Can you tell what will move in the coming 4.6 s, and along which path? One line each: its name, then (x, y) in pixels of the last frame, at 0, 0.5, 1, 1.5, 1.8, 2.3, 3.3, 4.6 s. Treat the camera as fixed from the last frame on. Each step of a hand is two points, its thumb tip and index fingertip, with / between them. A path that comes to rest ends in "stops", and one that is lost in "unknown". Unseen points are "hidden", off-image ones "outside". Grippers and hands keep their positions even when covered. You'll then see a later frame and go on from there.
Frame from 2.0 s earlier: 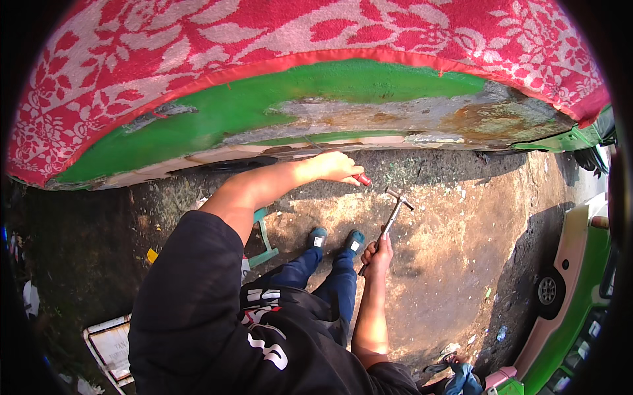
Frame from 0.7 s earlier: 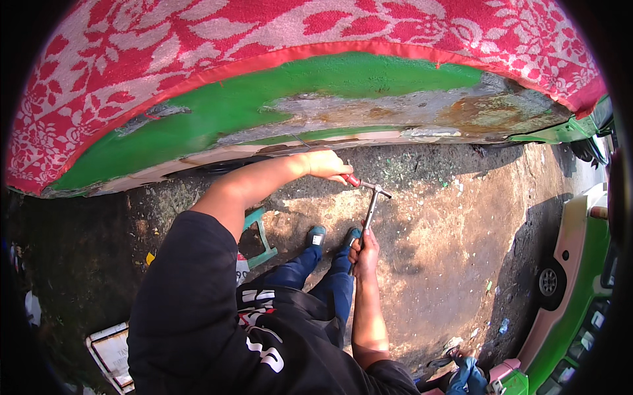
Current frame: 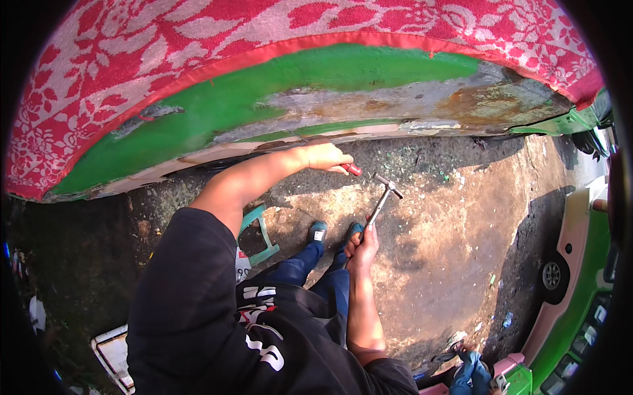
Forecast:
metal hammer: (379, 206) (384, 213) (384, 212) (371, 208) (380, 208) (378, 212) (365, 215) (375, 199)
right hand: (371, 226)/(367, 216) (371, 230)/(368, 219) (367, 229)/(367, 218) (361, 227)/(359, 217) (373, 230)/(370, 220) (372, 231)/(368, 223) (357, 228)/(352, 220) (368, 214)/(365, 204)

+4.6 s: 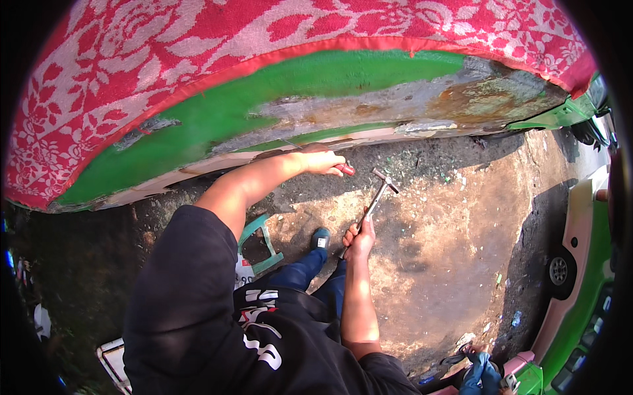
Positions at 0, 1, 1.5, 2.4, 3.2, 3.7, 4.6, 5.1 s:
red-handled screwdriver: (344, 169) (353, 163) (349, 168) (346, 173) (347, 167) (337, 162) (286, 180) (273, 180)
metal hammer: (374, 202) (376, 205) (373, 206) (383, 203) (376, 209) (383, 210) (378, 205) (362, 189)
left hand: (342, 176)/(337, 167) (348, 172)/(346, 162) (343, 177)/(343, 167) (339, 182)/(343, 169) (339, 176)/(340, 165) (332, 172)/(332, 162) (282, 177)/(287, 170) (273, 183)/(274, 172)
right hand: (367, 217)/(364, 208) (370, 225)/(367, 216) (367, 226)/(365, 217) (376, 221)/(374, 211) (364, 228)/(364, 216) (372, 225)/(372, 214) (373, 233)/(372, 220) (366, 215)/(362, 201)

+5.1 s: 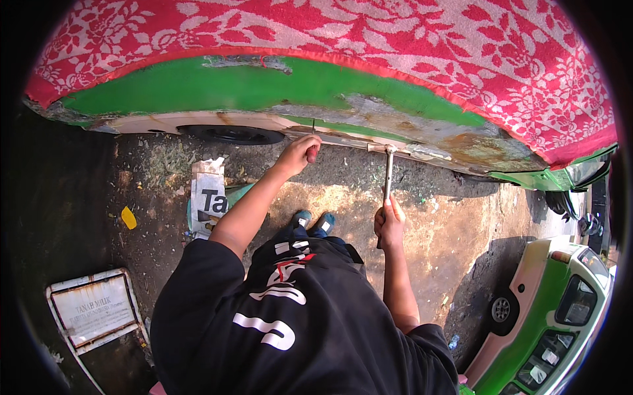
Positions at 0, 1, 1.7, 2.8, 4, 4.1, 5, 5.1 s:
metal hammer: (388, 182) (356, 173) (364, 178) (369, 175) (359, 184) stops
right hand: (386, 201)/(384, 191) (364, 193)/(365, 178) (369, 202)/(370, 196) (372, 199)/(374, 192) (364, 204)/(367, 195) stops

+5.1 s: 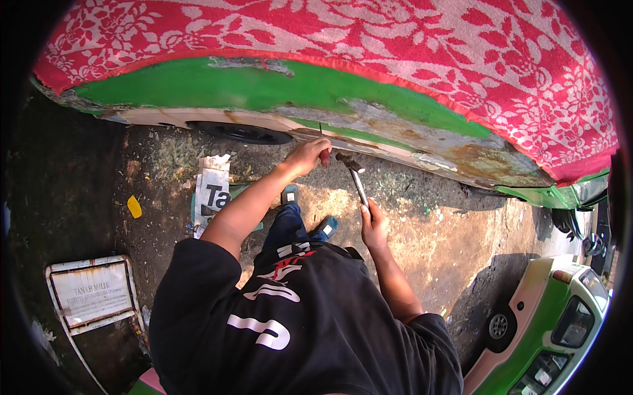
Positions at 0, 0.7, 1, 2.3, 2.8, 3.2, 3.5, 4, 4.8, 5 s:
red-handled screwdriver: (324, 155) (330, 157) (335, 153) (336, 157) (338, 152) (331, 163) (335, 162) (333, 160) (336, 161) (341, 162)
metal hammer: (359, 186) (356, 182) (369, 186) (382, 184) (370, 197) (372, 192) (378, 192) (367, 192) (372, 191) (375, 194)
left hand: (318, 158)/(327, 152) (323, 154)/(329, 153) (326, 151)/(333, 153) (328, 154)/(335, 154) (329, 150)/(336, 152) (327, 162)/(331, 159) (332, 162)/(336, 158) (331, 160)/(334, 156) (335, 162)/(340, 157) (340, 163)/(344, 158)
right hand: (363, 207)/(366, 200) (361, 206)/(364, 199) (368, 209)/(371, 201) (376, 207)/(369, 206) (366, 216)/(365, 209) (371, 214)/(370, 211) (375, 215)/(375, 211) (369, 215)/(369, 212) (373, 213)/(373, 210) (375, 217)/(375, 213)

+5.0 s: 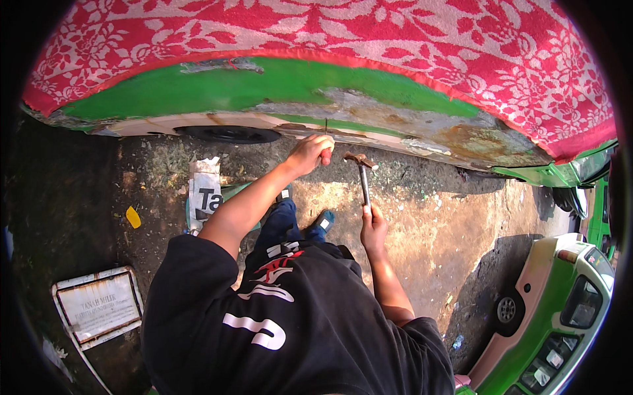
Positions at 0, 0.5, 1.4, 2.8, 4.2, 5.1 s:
red-handled screwdriver: (325, 154) (326, 154) (325, 146) (315, 142) (323, 158) (365, 166)
metal hammer: (364, 184) (365, 186) (348, 184) (344, 170) (368, 184) (396, 207)
left hand: (325, 155)/(328, 150) (327, 156)/(330, 148) (325, 149)/(331, 137) (316, 146)/(320, 138) (322, 160)/(328, 152) (358, 162)/(365, 161)
right hand: (365, 207)/(365, 203) (366, 210)/(367, 205) (355, 202)/(359, 195) (351, 193)/(357, 186) (370, 207)/(373, 201) (388, 227)/(387, 223)

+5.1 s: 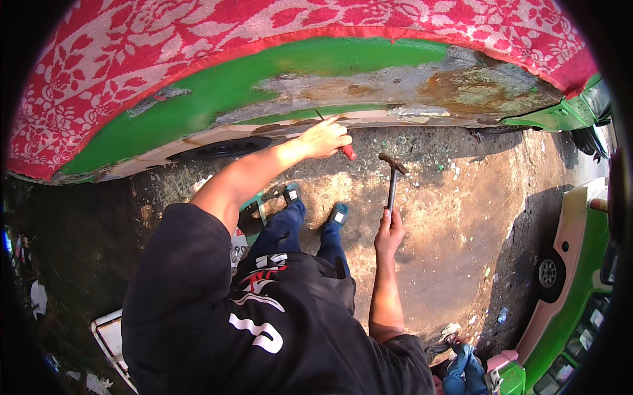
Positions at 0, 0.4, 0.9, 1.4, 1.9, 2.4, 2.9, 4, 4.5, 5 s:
red-handled screwdriver: (346, 149) (354, 153) (353, 154) (355, 154) (358, 149) (360, 152) (363, 150) (361, 148) (361, 145) (364, 142)
metal hammer: (392, 188) (407, 191) (378, 188) (381, 189) (373, 188) (387, 194) (384, 190) (380, 190) (373, 181) (383, 176)
left hand: (337, 147)/(345, 144) (344, 153)/(349, 147) (345, 152)/(346, 147) (347, 150)/(349, 146) (347, 146)/(349, 143) (346, 148)/(348, 143) (351, 146)/(353, 142) (353, 144)/(352, 143) (360, 139)/(351, 142) (360, 135)/(356, 139)
right hand: (387, 211)/(386, 207) (398, 209)/(392, 209) (373, 204)/(363, 205) (377, 205)/(367, 206) (366, 205)/(357, 206) (380, 207)/(370, 208) (377, 206)/(367, 208) (375, 205)/(366, 207) (367, 197)/(357, 198) (377, 191)/(367, 190)

